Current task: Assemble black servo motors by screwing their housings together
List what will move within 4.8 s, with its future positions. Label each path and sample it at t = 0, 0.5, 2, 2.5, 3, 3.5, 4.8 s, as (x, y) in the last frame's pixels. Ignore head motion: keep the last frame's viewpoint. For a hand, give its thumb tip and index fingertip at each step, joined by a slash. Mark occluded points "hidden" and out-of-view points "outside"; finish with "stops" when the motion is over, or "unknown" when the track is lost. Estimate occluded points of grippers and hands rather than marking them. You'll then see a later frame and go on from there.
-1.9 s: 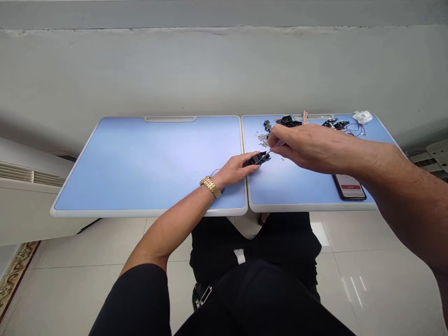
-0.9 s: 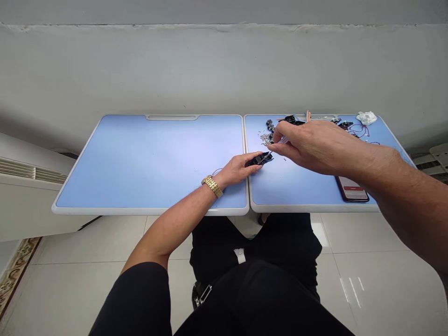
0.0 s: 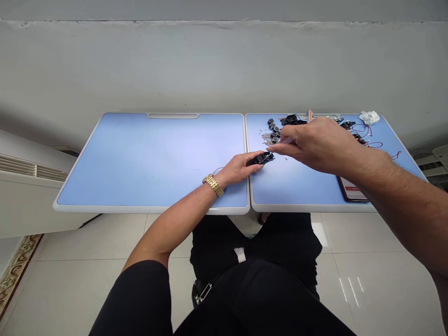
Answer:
thin metal screwdriver: (279, 143) (278, 145) (278, 148) (281, 149) (283, 154) (284, 154) (298, 159)
right hand: (269, 147)/(281, 152) (273, 147)/(280, 151) (279, 147)/(280, 151) (276, 152)/(287, 155) (281, 157)/(291, 161) (280, 155)/(281, 160) (301, 161)/(297, 163)

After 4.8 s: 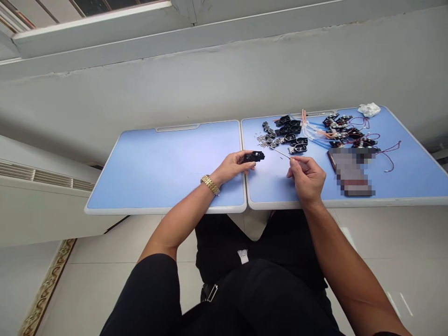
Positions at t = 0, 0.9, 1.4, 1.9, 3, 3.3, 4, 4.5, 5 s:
black servo motor: (253, 157) (255, 163) (255, 163) (255, 165) (257, 169) stops
thin metal screwdriver: (288, 158) (304, 166) (303, 167) (303, 167) (286, 169) stops
left hand: (257, 165)/(257, 154) (258, 171)/(261, 160) (258, 171)/(261, 161) (257, 172)/(262, 162) (261, 178)/(264, 165) stops
right hand: (290, 159)/(289, 161) (304, 170)/(305, 166) (305, 169)/(304, 167) (305, 169)/(304, 166) (285, 170)/(284, 167) (280, 170)/(280, 168) stops

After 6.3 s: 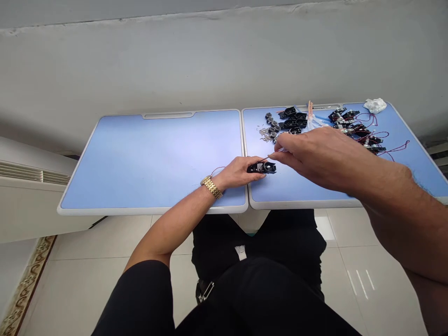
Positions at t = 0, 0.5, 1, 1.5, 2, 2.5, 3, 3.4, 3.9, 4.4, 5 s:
right hand: (273, 155)/(284, 161) (275, 152)/(283, 154) (275, 151)/(283, 154) (271, 152)/(284, 154) (273, 152)/(280, 153) (276, 150)/(283, 153) (277, 149)/(279, 151) (275, 151)/(281, 149) (274, 149)/(291, 152) (270, 151)/(284, 152) (270, 147)/(282, 150)

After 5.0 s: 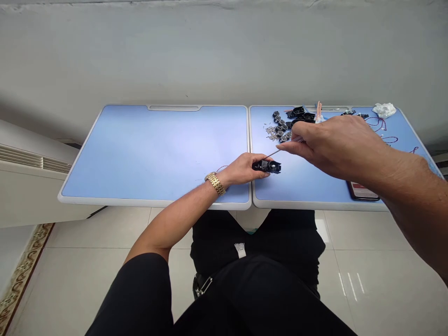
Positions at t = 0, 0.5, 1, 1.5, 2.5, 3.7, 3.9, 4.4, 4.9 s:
right hand: (279, 144)/(290, 148) (278, 144)/(293, 149) (276, 146)/(287, 150) (280, 144)/(291, 151) (283, 146)/(286, 147) (285, 148)/(283, 148) (279, 150)/(283, 151) (277, 152)/(285, 153) (295, 142)/(296, 143)

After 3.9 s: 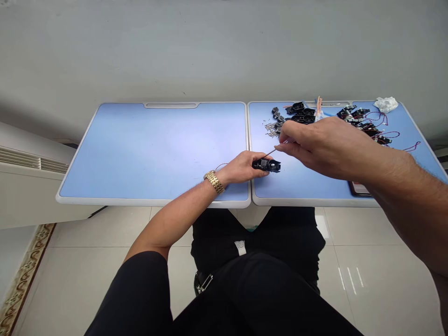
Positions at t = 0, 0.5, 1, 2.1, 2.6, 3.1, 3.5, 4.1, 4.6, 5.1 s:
thin metal screwdriver: (282, 145) (280, 147) (286, 141) (302, 155) (299, 155) (302, 157) (302, 157) (303, 157) (305, 160) (293, 146)
left hand: (269, 176)/(275, 168) (268, 176)/(274, 169) (268, 174)/(275, 163) (271, 172)/(277, 156) (274, 170)/(272, 161) (275, 167)/(271, 158) (271, 171)/(275, 156) (270, 171)/(274, 157) (271, 172)/(276, 160) (271, 172)/(276, 161)
right hand: (279, 147)/(283, 148) (277, 149)/(285, 150) (295, 139)/(296, 140) (309, 153)/(308, 159) (305, 154)/(305, 159) (309, 155)/(307, 160) (310, 156)/(307, 160) (310, 156)/(307, 160) (309, 162)/(308, 159) (296, 151)/(293, 146)

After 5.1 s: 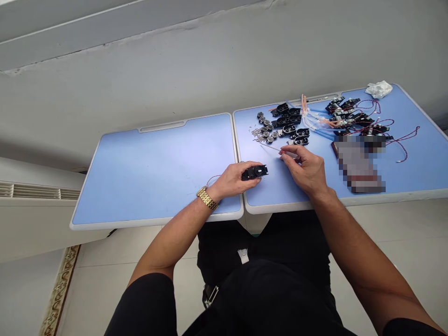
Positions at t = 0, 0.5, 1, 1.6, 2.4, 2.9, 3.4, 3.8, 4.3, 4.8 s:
black servo motor: (255, 173) (255, 173) (255, 172) (255, 172) (254, 168) (254, 169) (235, 150) stops
thin metal screwdriver: (280, 150) (280, 150) (282, 151) (284, 152) (283, 158) (283, 158) (275, 156) stops
left hand: (260, 180)/(265, 168) (260, 181)/(266, 169) (260, 180)/(265, 168) (259, 180)/(265, 168) (253, 175)/(263, 155) (254, 176)/(264, 156) (243, 158)/(249, 142) stops
right hand: (283, 156)/(280, 150) (282, 155)/(279, 149) (284, 156)/(282, 151) (286, 156)/(285, 150) (286, 162)/(284, 156) (286, 162)/(284, 157) (280, 163)/(277, 155) (275, 164)/(270, 156) stops

